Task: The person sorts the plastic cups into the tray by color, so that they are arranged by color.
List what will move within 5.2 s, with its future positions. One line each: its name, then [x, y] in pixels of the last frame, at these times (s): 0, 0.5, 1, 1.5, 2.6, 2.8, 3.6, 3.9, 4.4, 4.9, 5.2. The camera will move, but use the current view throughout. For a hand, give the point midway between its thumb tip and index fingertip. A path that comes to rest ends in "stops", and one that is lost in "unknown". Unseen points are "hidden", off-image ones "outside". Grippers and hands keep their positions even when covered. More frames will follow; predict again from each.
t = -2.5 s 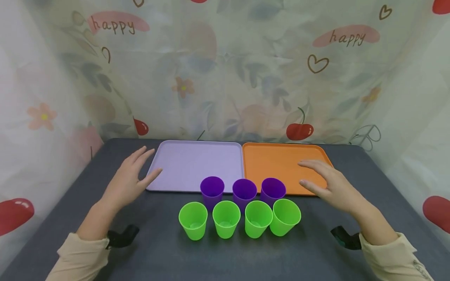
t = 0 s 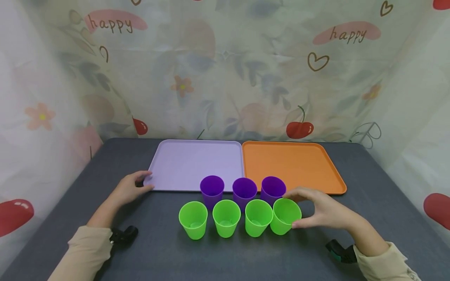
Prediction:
green plastic cup: [285, 215] [290, 212] [292, 200] [287, 181] [240, 145] [228, 144] [190, 148] [181, 150] [165, 153] [160, 156] [158, 161]
right hand: [285, 209] [289, 206] [292, 194] [289, 177] [241, 140] [229, 140] [191, 143] [182, 145] [167, 148] [161, 150] [160, 154]

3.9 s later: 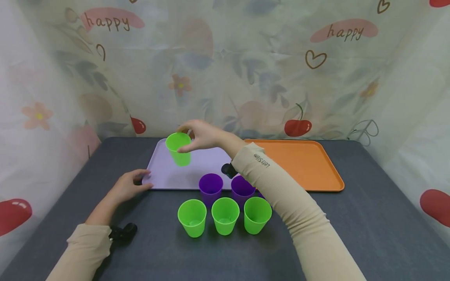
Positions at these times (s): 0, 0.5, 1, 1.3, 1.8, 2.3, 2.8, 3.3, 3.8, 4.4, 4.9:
green plastic cup: [179, 148] [164, 152] [158, 155] [156, 160] [155, 162] [155, 164] [159, 166] stops
right hand: [180, 144] [165, 147] [160, 149] [159, 153] [156, 155] [157, 156] [159, 159] [162, 161] [160, 156] [185, 150] [225, 175]

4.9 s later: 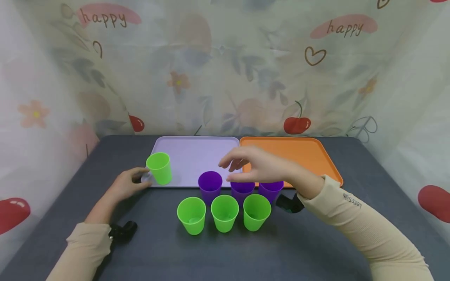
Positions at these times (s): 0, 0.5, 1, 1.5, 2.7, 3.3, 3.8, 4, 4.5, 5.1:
green plastic cup: [256, 212] [256, 212] [256, 212] [255, 212] [260, 196] [247, 157] [233, 145] [227, 142] [214, 144] [198, 151]
right hand: [225, 174] [249, 183] [255, 198] [253, 205] [257, 188] [245, 150] [230, 137] [223, 136] [209, 137] [193, 145]

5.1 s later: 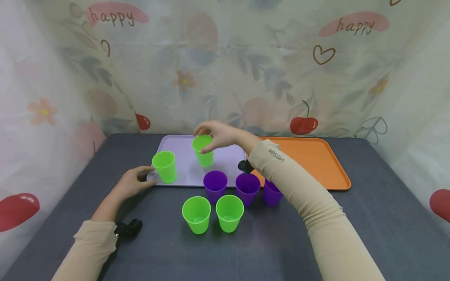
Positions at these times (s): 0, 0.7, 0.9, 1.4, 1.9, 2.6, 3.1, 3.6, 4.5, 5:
green plastic cup: [204, 151] [195, 158] [193, 160] [190, 163] stops
right hand: [198, 144] [190, 152] [189, 154] [186, 157] [186, 157] [195, 137] [215, 151] [230, 177] [230, 206] [229, 207]

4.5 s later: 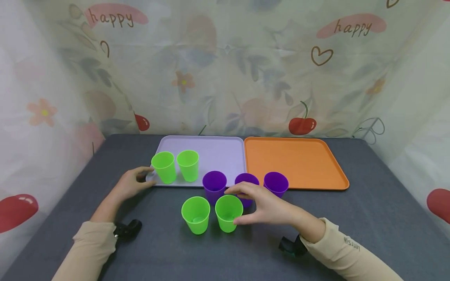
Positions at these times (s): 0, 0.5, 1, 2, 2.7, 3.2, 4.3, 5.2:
green plastic cup: [229, 213] [228, 213] [229, 213] [234, 197] [234, 168] [231, 149] [223, 144] [213, 155]
right hand: [229, 206] [228, 207] [228, 207] [235, 187] [235, 158] [232, 140] [221, 135] [211, 147]

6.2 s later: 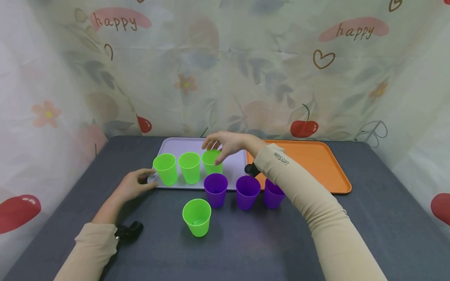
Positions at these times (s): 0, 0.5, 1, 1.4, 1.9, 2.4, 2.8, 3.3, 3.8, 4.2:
green plastic cup: [198, 217] [198, 217] [198, 217] [198, 217] [198, 217] [197, 217] [196, 217] [196, 216] [205, 199] [214, 181]
right hand: [210, 156] [212, 150] [212, 149] [208, 180] [203, 208] [198, 211] [197, 210] [197, 208] [206, 191] [216, 172]

